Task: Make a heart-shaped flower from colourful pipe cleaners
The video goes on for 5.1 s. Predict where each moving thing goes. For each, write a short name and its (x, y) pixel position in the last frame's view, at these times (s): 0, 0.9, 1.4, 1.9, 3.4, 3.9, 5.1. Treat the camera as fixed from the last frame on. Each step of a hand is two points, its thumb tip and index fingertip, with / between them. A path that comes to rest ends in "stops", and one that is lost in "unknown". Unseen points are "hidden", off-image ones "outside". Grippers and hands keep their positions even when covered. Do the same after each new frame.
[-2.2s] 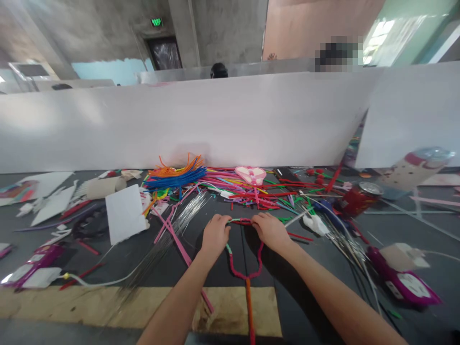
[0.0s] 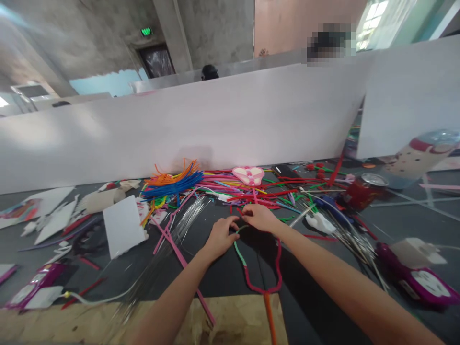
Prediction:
pink and mint pipe cleaner loop with orange stem: (263, 278) (262, 274) (259, 278) (262, 288) stops
red pipe cleaner: (243, 215) (258, 229) (255, 242) (257, 244) (254, 236) (257, 234) (249, 229)
left hand: (237, 234)/(241, 221) (242, 225)/(241, 223) (236, 221)/(239, 220) (245, 228)/(244, 228) (247, 233)/(246, 235) stops
right hand: (244, 217)/(242, 219) (284, 227)/(285, 230) (276, 250)/(275, 255) (284, 243)/(279, 248) (276, 219)/(277, 218) (271, 229)/(268, 226) (255, 232)/(256, 234)

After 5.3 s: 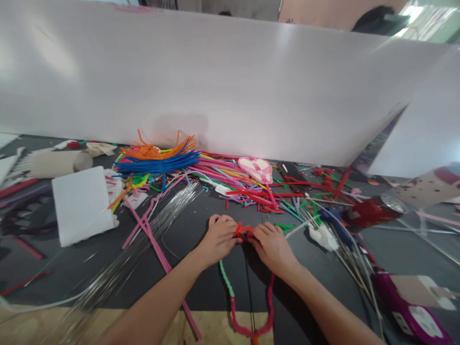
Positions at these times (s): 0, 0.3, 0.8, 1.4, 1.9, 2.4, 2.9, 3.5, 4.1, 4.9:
red pipe cleaner: (244, 232) (244, 235) (244, 235) (247, 232) (245, 235) (245, 236) (244, 236) (245, 235) (254, 235) (254, 236)
left hand: (242, 239)/(242, 240) (244, 238)/(242, 241) (246, 235)/(245, 239) (243, 233)/(242, 241) (240, 233)/(241, 240) (237, 232)/(240, 234) (235, 231)/(235, 236) (234, 246)/(250, 240) (253, 264)/(250, 239) (258, 268)/(253, 238)
right hand: (251, 237)/(252, 240) (251, 237)/(250, 241) (248, 236)/(248, 240) (253, 231)/(249, 234) (249, 237)/(245, 240) (254, 236)/(249, 240) (250, 237)/(248, 243) (251, 236)/(249, 239) (263, 234)/(260, 240) (272, 242)/(262, 237)

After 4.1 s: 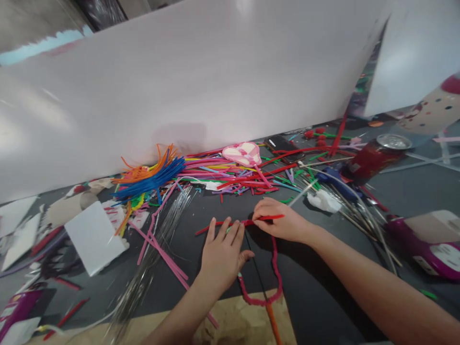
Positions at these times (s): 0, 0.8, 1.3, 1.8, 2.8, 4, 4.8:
left hand: (253, 250)/(247, 226) (258, 252)/(249, 225) (265, 252)/(253, 222) (268, 254)/(258, 223) (268, 253)/(255, 225) (239, 223)/(241, 225) (231, 221)/(236, 225)
right hand: (255, 219)/(254, 226) (268, 224)/(258, 221) (268, 235)/(264, 229) (272, 236)/(268, 231) (265, 223)/(261, 223) (248, 223)/(247, 223) (251, 219)/(254, 224)

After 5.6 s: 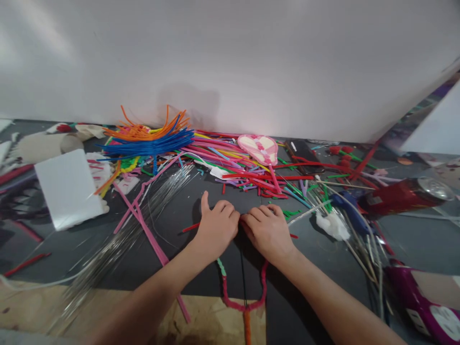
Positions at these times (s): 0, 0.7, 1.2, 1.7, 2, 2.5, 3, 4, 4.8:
pink and mint pipe cleaner loop with orange stem: (244, 290) (245, 290) (244, 288) (244, 286) (244, 286) (244, 287) (244, 288) (244, 291) (241, 303)
red pipe cleaner: (241, 219) (241, 220) (240, 221) (241, 220) (241, 220) (242, 221) (241, 221) (240, 222) (232, 227)
left hand: (237, 219)/(235, 220) (241, 248)/(239, 225) (246, 257)/(240, 225) (247, 258)/(241, 224) (247, 257)/(242, 224) (249, 258)/(243, 225) (248, 258)/(242, 224) (211, 218)/(209, 221) (217, 218)/(220, 225)
right hand: (243, 220)/(243, 221) (247, 222)/(243, 222) (251, 228)/(243, 223) (251, 228)/(243, 224) (252, 229)/(243, 225) (272, 225)/(264, 221) (251, 220)/(249, 221) (254, 221)/(251, 222) (243, 228)/(241, 228)

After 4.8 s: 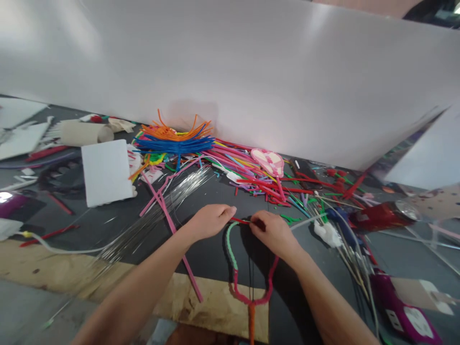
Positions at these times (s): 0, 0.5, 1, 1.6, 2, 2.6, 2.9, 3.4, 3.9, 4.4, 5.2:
pink and mint pipe cleaner loop with orange stem: (252, 285) (259, 292) (257, 294) (270, 216) (351, 171) outside outside outside outside (302, 160) (299, 216)
red pipe cleaner: (246, 221) (255, 227) (251, 227) (290, 140) (398, 66) hidden hidden hidden hidden (335, 69) (332, 154)
left hand: (236, 210)/(235, 218) (246, 230)/(248, 229) (249, 232)/(247, 230) (272, 143)/(268, 146) (274, 105)/(263, 108) (216, 239)/(218, 238) (215, 240)/(220, 242) unknown
right hand: (254, 224)/(252, 224) (262, 223)/(254, 216) (259, 226)/(252, 221) (278, 261)/(262, 231) (344, 230)/(315, 223) outside outside outside/(458, 115) (457, 126)/(429, 135) (288, 207)/(271, 203) (352, 159)/(351, 143)

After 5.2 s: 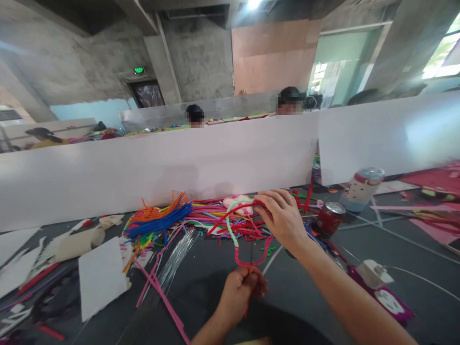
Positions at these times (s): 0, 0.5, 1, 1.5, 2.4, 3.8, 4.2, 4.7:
pink and mint pipe cleaner loop with orange stem: (251, 252) (254, 256) (253, 257) (245, 270) (242, 302) (248, 306) (249, 304) (246, 305)
red pipe cleaner: (254, 203) (257, 206) (255, 212) (243, 236) (238, 264) (241, 261) stops
left hand: (259, 272)/(261, 279) (263, 276)/(264, 284) (261, 275)/(263, 283) (254, 288)/(256, 294) (234, 266)/(236, 262) (239, 268)/(244, 274) (241, 271)/(247, 268) (233, 263)/(237, 259)
right hand: (258, 206)/(253, 198) (262, 209)/(258, 207) (260, 212)/(258, 212) (250, 238)/(248, 238) (249, 266)/(242, 266) (243, 264)/(242, 263) (243, 259)/(246, 260) (241, 277)/(243, 274)

